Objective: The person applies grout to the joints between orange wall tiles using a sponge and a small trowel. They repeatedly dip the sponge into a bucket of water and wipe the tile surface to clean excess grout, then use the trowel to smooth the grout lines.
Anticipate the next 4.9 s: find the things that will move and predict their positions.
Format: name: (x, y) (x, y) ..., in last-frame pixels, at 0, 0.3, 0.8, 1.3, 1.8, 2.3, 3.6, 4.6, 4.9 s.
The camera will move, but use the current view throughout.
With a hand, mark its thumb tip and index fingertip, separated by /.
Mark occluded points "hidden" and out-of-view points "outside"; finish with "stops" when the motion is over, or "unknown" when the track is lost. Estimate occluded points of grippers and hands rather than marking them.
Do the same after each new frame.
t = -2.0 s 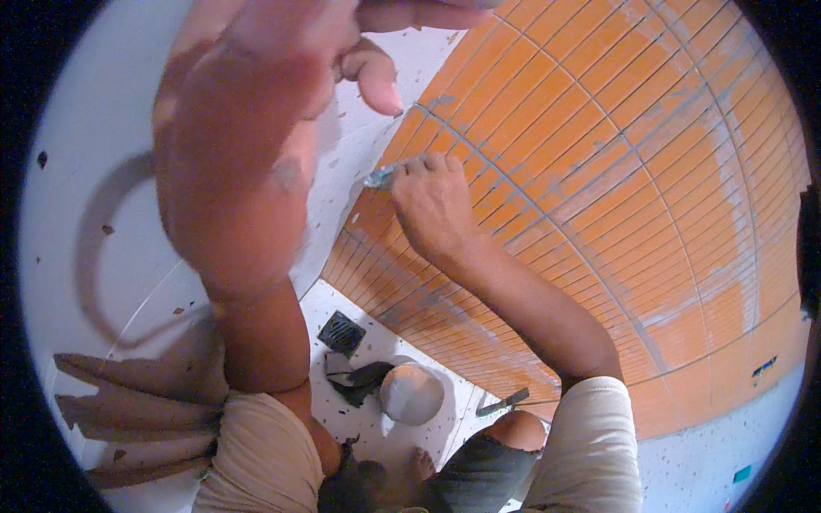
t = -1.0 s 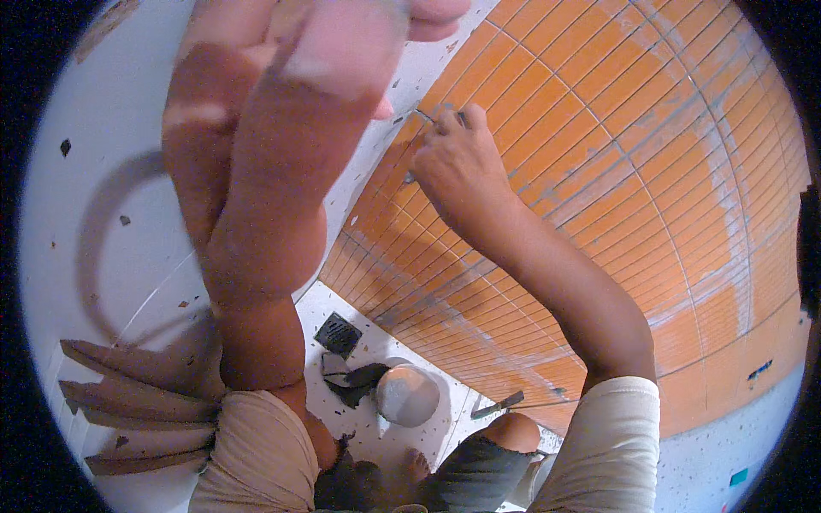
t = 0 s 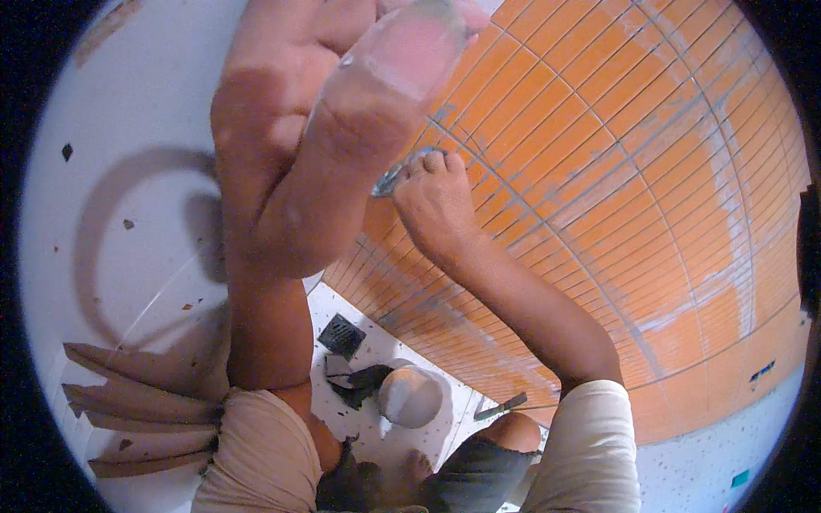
blue-grey grout sponge pad: (395, 176) (418, 149) (435, 182) (470, 205) (449, 234) hidden (457, 187) (404, 171) (421, 120)
left hand: (448, 5)/outside (510, 22)/outside (539, 45)/outside (506, 50)/outside (499, 55)/outside (502, 58)/outside (462, 166)/(448, 149) (382, 187)/(402, 161) (402, 151)/(418, 122)
right hand: (413, 191)/(415, 182) (421, 176)/(423, 168) (456, 202)/(456, 179) (481, 231)/(481, 212) (473, 249)/(464, 224) (406, 202)/(406, 195) (549, 309)/(533, 293) (527, 337)/(518, 324) (531, 341)/(525, 324)

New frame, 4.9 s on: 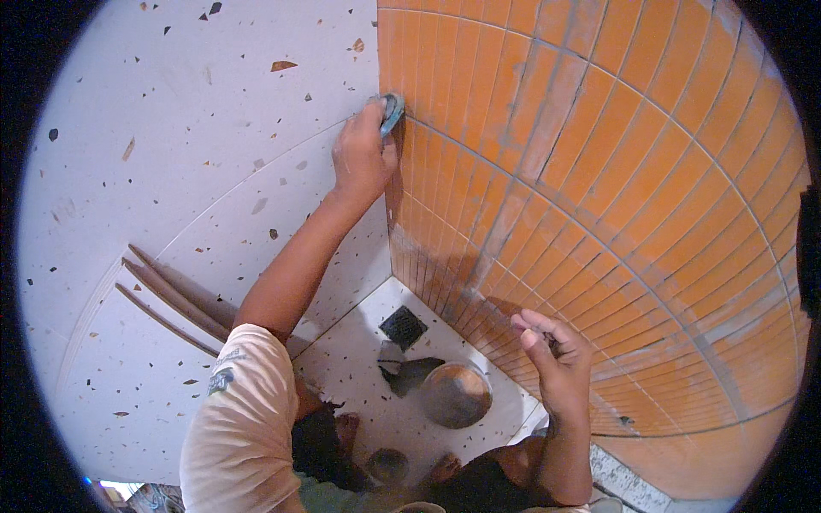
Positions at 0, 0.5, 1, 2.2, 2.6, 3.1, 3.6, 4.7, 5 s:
blue-grey grout sponge pad: (390, 113) (375, 121) (402, 141) (386, 126) (519, 216) (543, 232) (514, 202) (645, 333) (594, 318)
left hand: (384, 143)/(383, 116) (384, 132)/(368, 115) (413, 152)/(396, 133) (398, 136)/(384, 119) (528, 233)/(517, 202) (519, 253)/(535, 234) (518, 226)/(516, 197) (635, 344)/(653, 313) (593, 334)/(587, 295)
right hand: (526, 337)/(527, 315) (535, 343)/(535, 322) (532, 343)/(534, 318) (540, 348)/(541, 326) (522, 358)/(520, 334) (474, 433)/(470, 408) (472, 431)/(471, 402) (426, 462)/(429, 441) (451, 473)/(444, 451)

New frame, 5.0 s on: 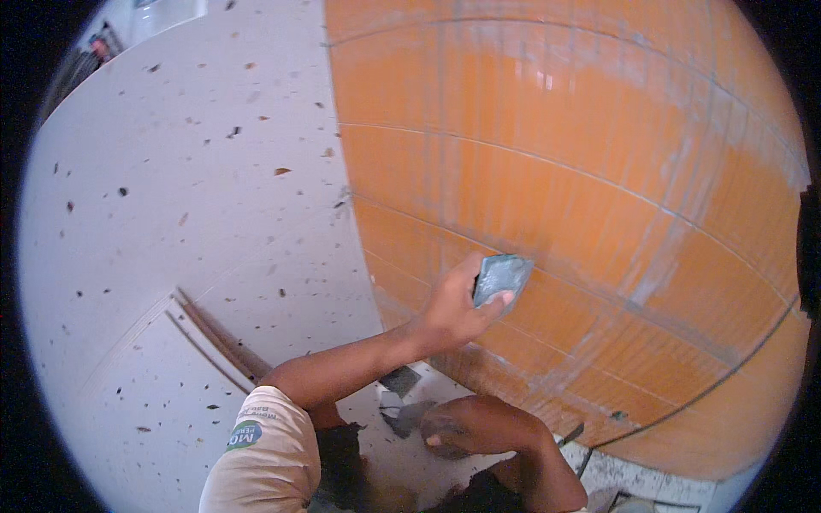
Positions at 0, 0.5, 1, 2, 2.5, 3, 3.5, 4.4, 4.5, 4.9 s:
blue-grey grout sponge pad: (502, 281) (383, 300) (362, 326) (391, 324) (360, 325) (356, 338) (344, 328) (367, 326) (364, 333) (366, 341)
small narrow trowel with green handle: (571, 436) (571, 436) (571, 436) (572, 443) (526, 408) (437, 345) (420, 361) (425, 368) (446, 361) (455, 356)
left hand: (503, 292)/(492, 267) (373, 284)/(373, 273) (346, 286)/(340, 274) (369, 318)/(368, 309) (371, 317)/(370, 306) (381, 332)/(383, 323) (371, 318)/(371, 311) (373, 314)/(372, 305) (368, 321)/(367, 313) (365, 331)/(359, 316)
right hand: (432, 440)/(425, 425) (474, 398)/(463, 380) (481, 384)/(480, 378) (557, 446)/(564, 446) (538, 427)/(540, 412) (446, 367)/(450, 344) (427, 378)/(424, 354) (441, 382)/(438, 360) (455, 378)/(454, 357) (462, 372)/(463, 356)

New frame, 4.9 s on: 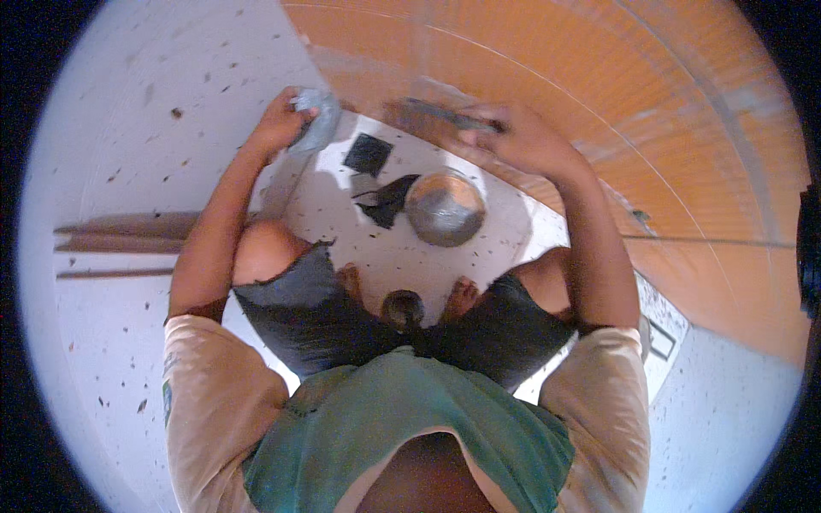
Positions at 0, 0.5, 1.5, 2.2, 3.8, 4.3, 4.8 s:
blue-grey grout sponge pad: (316, 119) (314, 166) (303, 239) (337, 223) stops
small narrow trowel with green handle: (449, 117) (440, 118) (426, 119) (447, 124) (481, 187) (472, 193) (498, 202)
left hand: (315, 110)/(305, 94) (280, 136)/(283, 115) (308, 227)/(312, 221) (326, 112)/(327, 103) (429, 155)/(419, 147) (434, 186)/(434, 179) (421, 162)/(418, 156)
right hand: (464, 140)/(459, 117) (422, 139)/(420, 124) (453, 130)/(435, 113) (462, 134)/(453, 120) (501, 200)/(502, 194) (485, 209)/(479, 199) (506, 208)/(506, 198)

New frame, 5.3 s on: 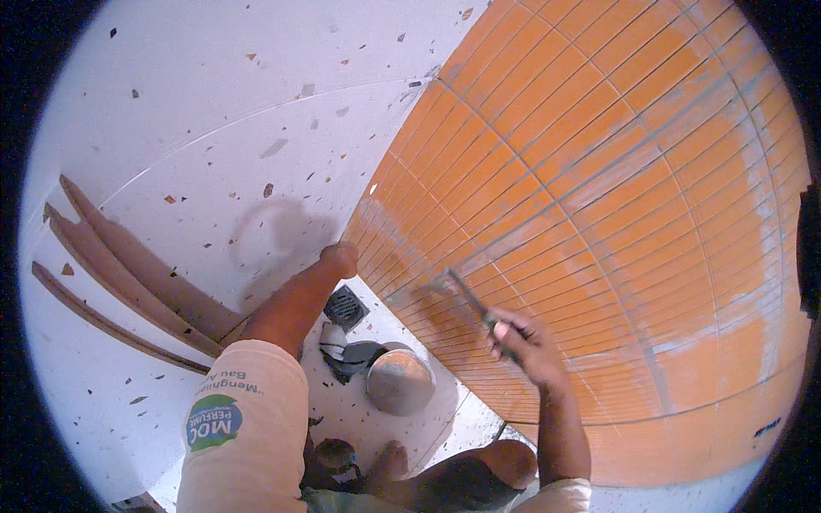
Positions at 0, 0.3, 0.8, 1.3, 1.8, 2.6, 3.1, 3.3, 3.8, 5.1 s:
small narrow trowel with green handle: (485, 315) (518, 214) (536, 89) (546, 128) (613, 232) (569, 242) (517, 295) (508, 301) (506, 316) (491, 334)
left hand: (348, 268)/(346, 262) (376, 257)/(372, 252) (392, 256)/(388, 251) (394, 266)/(389, 265) (542, 142)/(537, 138) (533, 131)/(550, 144) (448, 152)/(445, 121) (418, 143)/(422, 118) (340, 234)/(334, 232) (334, 252)/(332, 251)
right hand: (497, 328)/(488, 313) (527, 257)/(538, 214) (559, 132)/(557, 90) (554, 169)/(574, 128) (623, 262)/(610, 225) (564, 275)/(575, 247) (517, 324)/(522, 300) (510, 330)/(517, 304) (507, 342)/(513, 316) (497, 357)/(500, 335)

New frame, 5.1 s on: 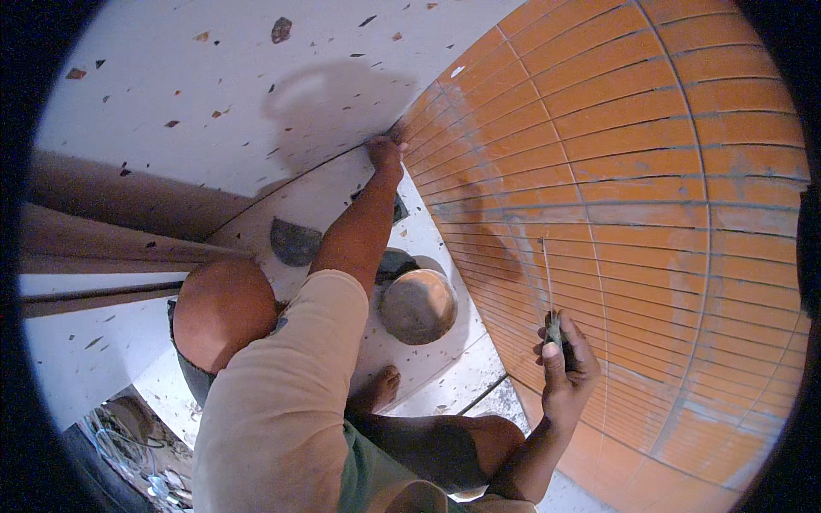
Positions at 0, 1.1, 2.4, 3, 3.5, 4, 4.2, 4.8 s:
small narrow trowel with green handle: (552, 314) (531, 318) (518, 332) (489, 337) (474, 340) (436, 316) (418, 316) (475, 314)
left hand: (394, 140)/(392, 138) (394, 143)/(392, 140) (413, 105)/(408, 101) (402, 129)/(403, 126) (412, 239)/(414, 219) (401, 266)/(404, 251) (405, 267)/(404, 248) (430, 235)/(425, 236)
right hand: (547, 347)/(559, 319) (529, 352)/(540, 324) (506, 368)/(519, 342) (501, 349)/(504, 329) (477, 351)/(480, 342) (429, 337)/(430, 330) (424, 327)/(425, 323) (477, 325)/(475, 313)

